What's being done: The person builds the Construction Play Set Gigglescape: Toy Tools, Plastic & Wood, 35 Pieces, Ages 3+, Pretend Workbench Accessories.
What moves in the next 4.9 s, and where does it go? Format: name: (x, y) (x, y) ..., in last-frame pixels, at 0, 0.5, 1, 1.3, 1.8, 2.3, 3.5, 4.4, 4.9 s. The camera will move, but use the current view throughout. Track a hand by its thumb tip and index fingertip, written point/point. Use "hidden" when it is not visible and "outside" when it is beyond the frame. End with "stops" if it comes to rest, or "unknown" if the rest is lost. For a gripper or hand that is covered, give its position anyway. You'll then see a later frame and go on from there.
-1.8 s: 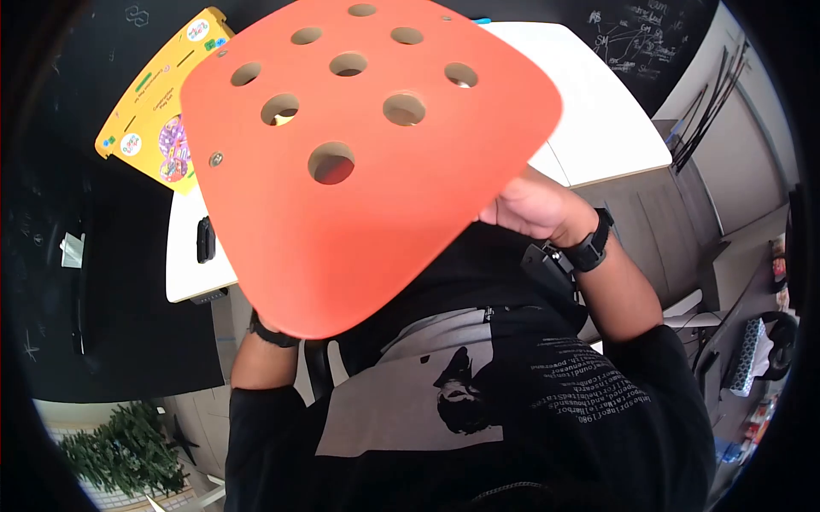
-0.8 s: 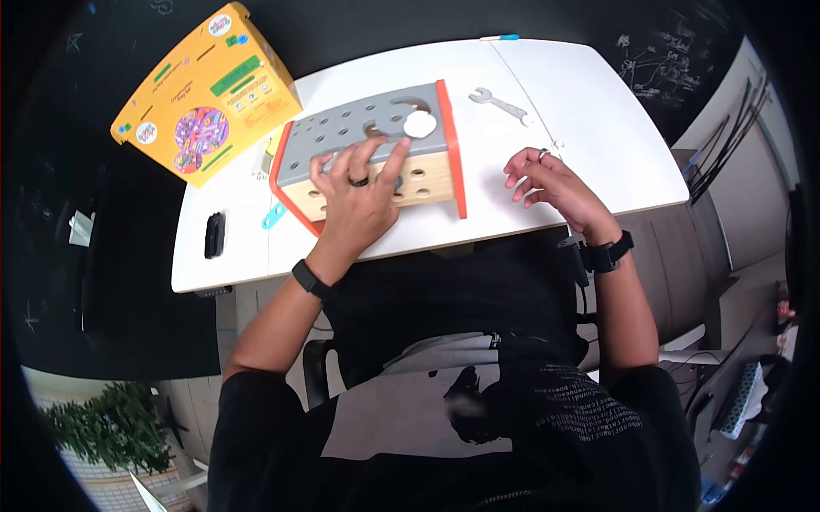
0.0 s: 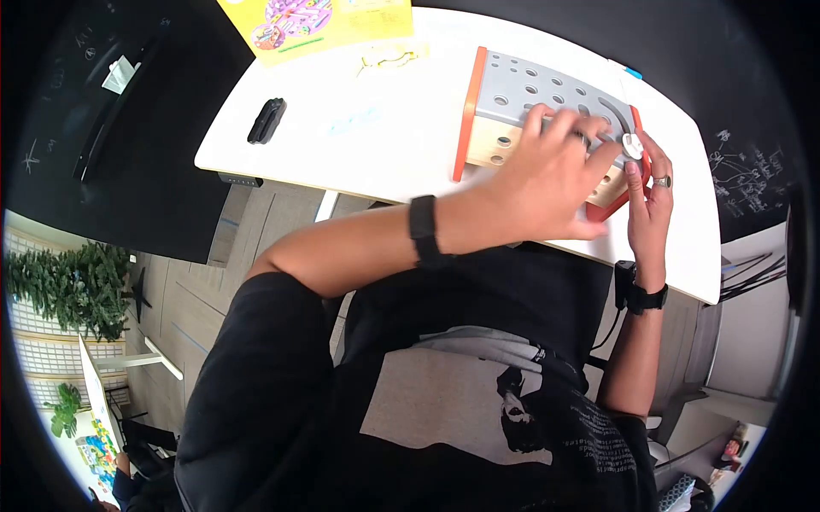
wooden toy workbench with orange ends: (551, 131) (550, 129) (549, 128) (555, 132) (561, 133) (501, 122) (514, 121) stops
orange toy gear: hidden hidden hidden hidden hidden (559, 103) (627, 106) (490, 150) (490, 146)
white toy bolt: hidden hidden hidden hidden hidden (574, 116) (642, 119) (568, 147) (493, 179)
left hand: (596, 202)/(610, 139) (443, 55)/(455, 41) (451, 78)/(460, 51) (446, 90)/(444, 63) (522, 107)/(517, 60) (434, 104)/(453, 48) (470, 103)/(460, 52) (466, 148)/(523, 81) (464, 147)/(522, 84)
right hand: (631, 159)/(637, 129) (633, 160)/(640, 132) (631, 162)/(640, 131) (631, 168)/(643, 145) (646, 170)/(642, 175) (578, 125)/(581, 106) (618, 115)/(637, 102) (504, 190)/(507, 141) (484, 198)/(492, 182)

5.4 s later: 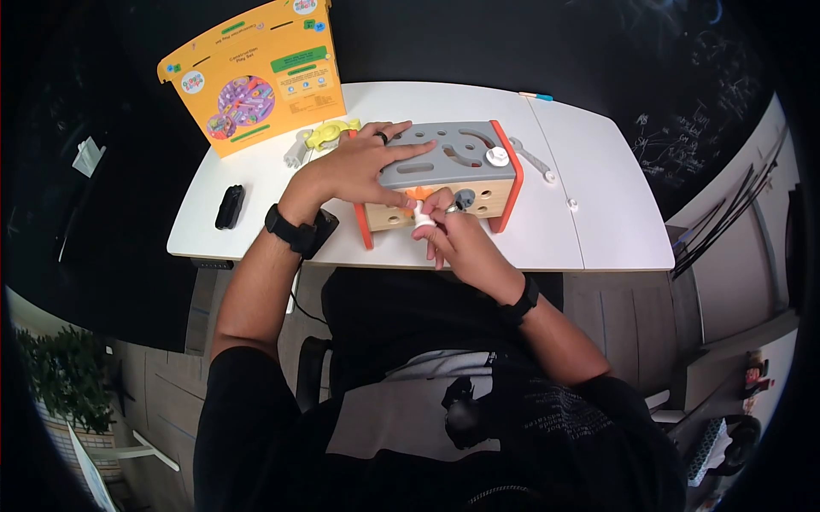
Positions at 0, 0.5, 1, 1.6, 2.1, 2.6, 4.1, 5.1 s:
wooden toy workbench with orange ends: (436, 175) (437, 172) (441, 171) (447, 170) (457, 179) (463, 178) (474, 174) (457, 151)
orange toy gear: (418, 200) (421, 194) (420, 190) (442, 194) (469, 205) (475, 206) (473, 199) (425, 203)
white toy bolt: (422, 219) (421, 206) (421, 199) (446, 199) (478, 211) (483, 212) (478, 207) (420, 214)
right hand: (414, 227)/(426, 215) (408, 210)/(435, 171) (408, 205)/(434, 160) (436, 202)/(460, 159) (464, 210)/(482, 168) (471, 213)/(490, 168) (494, 213)/(509, 188) (456, 173)/(465, 152)

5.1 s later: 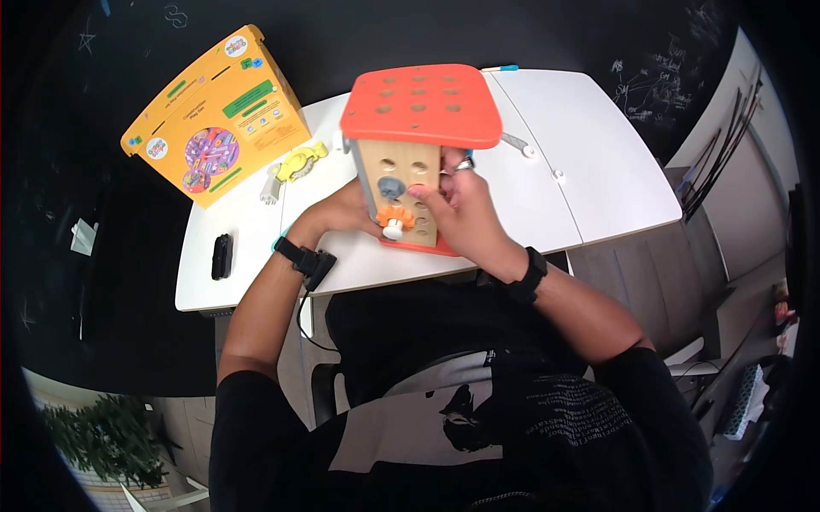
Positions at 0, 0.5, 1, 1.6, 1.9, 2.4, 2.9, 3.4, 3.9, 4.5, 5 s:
wooden toy workbench with orange ends: (416, 156) (385, 155) (387, 151) (389, 155) (390, 152) (392, 155) (394, 154) (391, 150) (393, 150) (387, 148) (385, 146)
orange toy gear: (396, 218) (366, 215) (364, 208) (367, 210) (372, 209) stops
white toy bolt: (393, 230) (362, 222) (359, 218) (363, 220) (368, 219) stops
white toy nut: (528, 151) (528, 151) (528, 151) (485, 164) hidden hidden hidden hidden hidden hidden hidden
left hand: (389, 236)/(402, 175) (360, 221)/(368, 190) (354, 214)/(361, 187) (354, 217)/(365, 190) (359, 217)/(368, 190) (365, 218)/(373, 193) (361, 219)/(374, 191) (364, 218)/(372, 189) stops
right hand: (415, 183)/(420, 158) (503, 199)/(502, 197) (544, 163)/(547, 144) (490, 148)/(484, 150) (444, 151)/(436, 154) (437, 182)/(429, 174) (439, 230)/(436, 216) (407, 202)/(402, 194) (404, 177)/(399, 168) (406, 175)/(398, 160) (412, 188)/(398, 174)

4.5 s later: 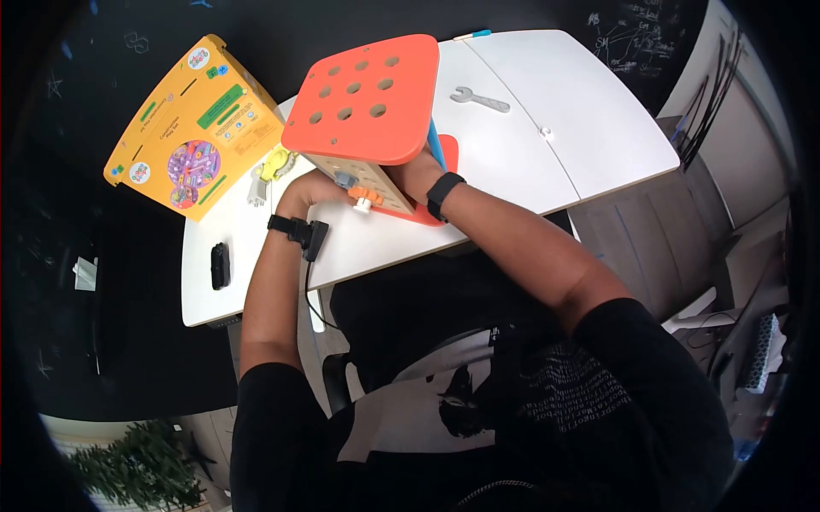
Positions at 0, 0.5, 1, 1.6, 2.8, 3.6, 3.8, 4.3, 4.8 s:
wooden toy workbench with orange ends: (369, 131) (367, 129) (365, 127) (384, 118) (413, 144) (408, 154) stops
orange toy gear: (365, 196) (365, 196) (364, 195) (371, 182) (391, 181) (400, 180) stops
white toy bolt: (363, 205) (362, 205) (361, 205) (368, 194) (392, 191) (404, 189) stops
yellow and grey toy saw: (272, 166) (272, 166) (272, 166) (272, 166) (272, 166) (272, 166) (276, 167) (273, 149) (285, 115)
left hand: (361, 206)/(365, 175) (361, 203)/(363, 177) (358, 202)/(360, 177) (369, 197)/(373, 142) (360, 189)/(359, 101) (267, 169)/(249, 160) (270, 192)/(252, 183) (260, 173)/(251, 169) (323, 111)/(311, 92)
right hand: (392, 155)/(381, 141) (400, 167)/(384, 155) (396, 169)/(379, 156) (463, 187)/(441, 181) (495, 103)/(476, 96) (489, 107)/(473, 101) (491, 106)/(473, 105) stops

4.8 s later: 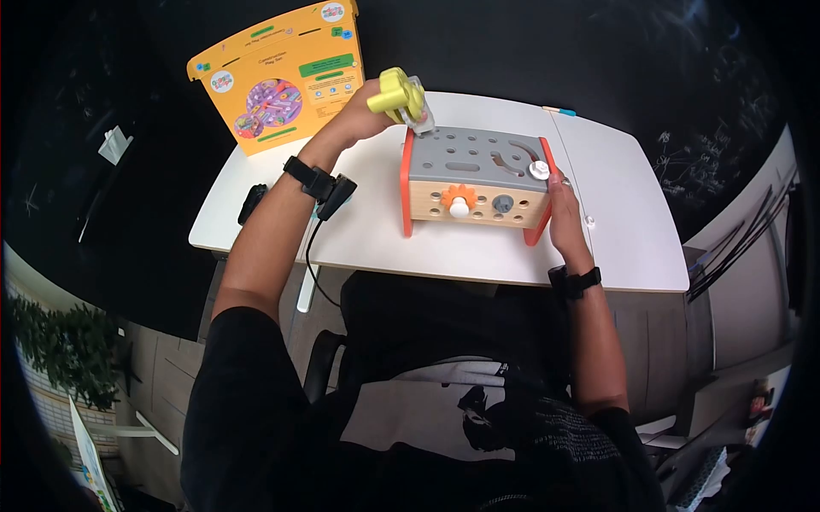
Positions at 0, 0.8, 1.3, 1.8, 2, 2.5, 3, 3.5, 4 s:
yellow and grey toy saw: (402, 99) (425, 107) stops
teal three-hole strip: (334, 203) (334, 203) (334, 203) (335, 205) (344, 178) (429, 163) stops
left hand: (425, 113)/(420, 93) (433, 125)/(430, 104) (379, 135)/(370, 116) (333, 212)/(328, 197) (343, 189)/(341, 174) (423, 171)/(438, 159) (421, 177)/(420, 141) (414, 172)/(398, 137) (418, 185)/(401, 145)
right hand: (555, 173)/(541, 170) (556, 172)/(542, 173) (556, 171)/(541, 167) (557, 170)/(542, 169) (555, 172)/(542, 167) (556, 171)/(542, 169) (584, 162)/(569, 150) (455, 139)/(448, 144) (464, 175)/(434, 142)

